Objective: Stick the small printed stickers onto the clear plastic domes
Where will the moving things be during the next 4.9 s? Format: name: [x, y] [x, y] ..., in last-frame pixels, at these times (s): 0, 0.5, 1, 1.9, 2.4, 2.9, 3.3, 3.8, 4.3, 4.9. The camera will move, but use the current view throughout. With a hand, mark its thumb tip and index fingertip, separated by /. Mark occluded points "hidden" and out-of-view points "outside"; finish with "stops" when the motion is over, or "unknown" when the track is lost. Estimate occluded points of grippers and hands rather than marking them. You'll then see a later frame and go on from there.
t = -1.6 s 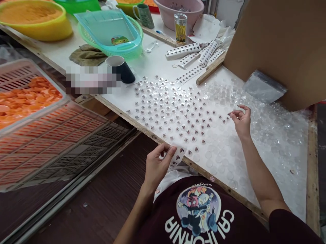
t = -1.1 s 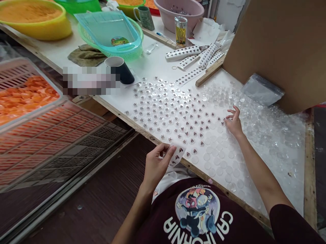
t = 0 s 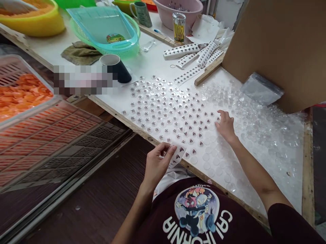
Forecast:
white sticker backing strip: [177, 155] [177, 156] [178, 156] [177, 157] [180, 158] [180, 163] [184, 162] [182, 156] [179, 158] [178, 157]
left hand: [175, 148]/[173, 154] [175, 148]/[173, 155] [176, 148]/[174, 155] [176, 149]/[173, 156] [177, 149]/[175, 157] [178, 149]/[178, 155] [183, 151]/[181, 158] [179, 150]/[179, 154] [176, 150]/[176, 155] [176, 150]/[176, 154]
right hand: [218, 122]/[217, 114] [212, 126]/[213, 127] [212, 126]/[212, 127] [211, 128]/[212, 129] [195, 141]/[195, 136] [187, 150]/[187, 151] [185, 147]/[189, 135] [222, 126]/[227, 120] [229, 123]/[230, 119] [234, 123]/[235, 123]

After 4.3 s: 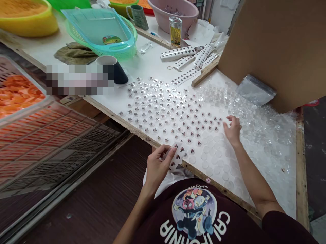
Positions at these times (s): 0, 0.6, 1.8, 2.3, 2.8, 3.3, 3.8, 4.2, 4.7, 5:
white sticker backing strip: [177, 157] [177, 156] [181, 155] [182, 155] [187, 158] [187, 165] [187, 165] [187, 165] [182, 163] [182, 163]
left hand: [175, 149]/[174, 154] [175, 149]/[174, 153] [179, 148]/[178, 153] [179, 148]/[179, 152] [186, 151]/[185, 155] [185, 153]/[183, 159] [187, 151]/[181, 162] [187, 152]/[181, 163] [181, 151]/[178, 160] [182, 151]/[177, 159]
right hand: [225, 123]/[227, 118] [231, 123]/[231, 123] [243, 123]/[239, 122] [246, 124]/[242, 123] [189, 151]/[191, 150] [194, 153]/[194, 154] [195, 153]/[195, 153] [193, 149]/[195, 138] [235, 127]/[241, 122] [229, 132]/[233, 126]

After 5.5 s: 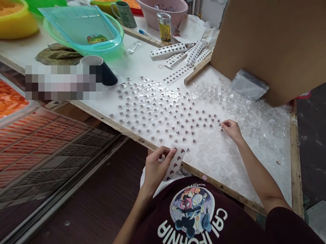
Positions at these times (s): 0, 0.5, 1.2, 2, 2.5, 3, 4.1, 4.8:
white sticker backing strip: [175, 163] [175, 161] [177, 167] [176, 161] [174, 159] [174, 159] [178, 166] [166, 159]
left hand: [174, 151]/[171, 159] [174, 150]/[171, 158] [177, 151]/[177, 153] [174, 151]/[172, 158] [171, 151]/[169, 157] [171, 151]/[170, 156] [175, 151]/[173, 158] [161, 153]/[160, 158]
right hand: [222, 124]/[222, 125] [218, 124]/[219, 123] [185, 151]/[184, 152] [204, 127]/[211, 120] [201, 131]/[199, 124] [200, 138]/[200, 139] [187, 150]/[189, 152] [193, 153]/[197, 144]

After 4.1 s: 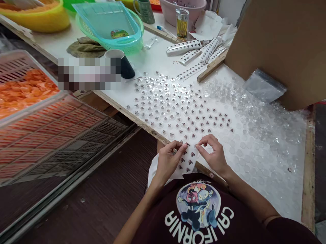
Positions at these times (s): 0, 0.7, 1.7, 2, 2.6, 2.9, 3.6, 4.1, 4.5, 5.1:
white sticker backing strip: [187, 160] [177, 152] [180, 154] [182, 155] [191, 159] [191, 156] [192, 160] [190, 153] stops
left hand: [185, 145]/[184, 152] [173, 145]/[171, 151] [178, 145]/[177, 150] [180, 145]/[179, 151] [190, 149]/[189, 155] [189, 147]/[187, 155] [193, 149]/[190, 157] [187, 147]/[185, 153] stops
right hand: [198, 145]/[199, 148] [203, 150]/[206, 141] [209, 151]/[210, 153] [208, 150]/[209, 150] [194, 153]/[194, 157] [201, 149]/[202, 152] [197, 148]/[200, 138] [215, 141]/[220, 134] [214, 141]/[214, 135] [216, 139]/[217, 141]

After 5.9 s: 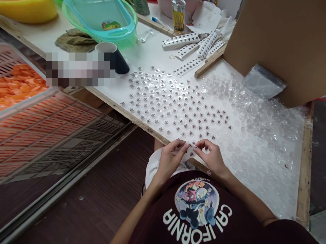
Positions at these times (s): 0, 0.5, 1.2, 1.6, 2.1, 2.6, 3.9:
right hand: [195, 149]/[196, 149] [194, 145]/[197, 136] [214, 130]/[216, 122] [224, 126]/[224, 128] [220, 131]/[221, 129] [195, 148]/[195, 149] [225, 127]/[227, 121]

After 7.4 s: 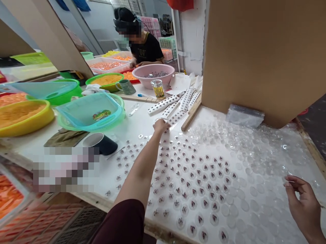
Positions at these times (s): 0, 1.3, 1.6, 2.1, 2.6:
long white sticker strip: [174, 119] outside outside outside outside
left hand: [173, 125]/[168, 124] outside outside outside outside
right hand: [286, 183]/[287, 179] outside outside outside outside/[187, 229]

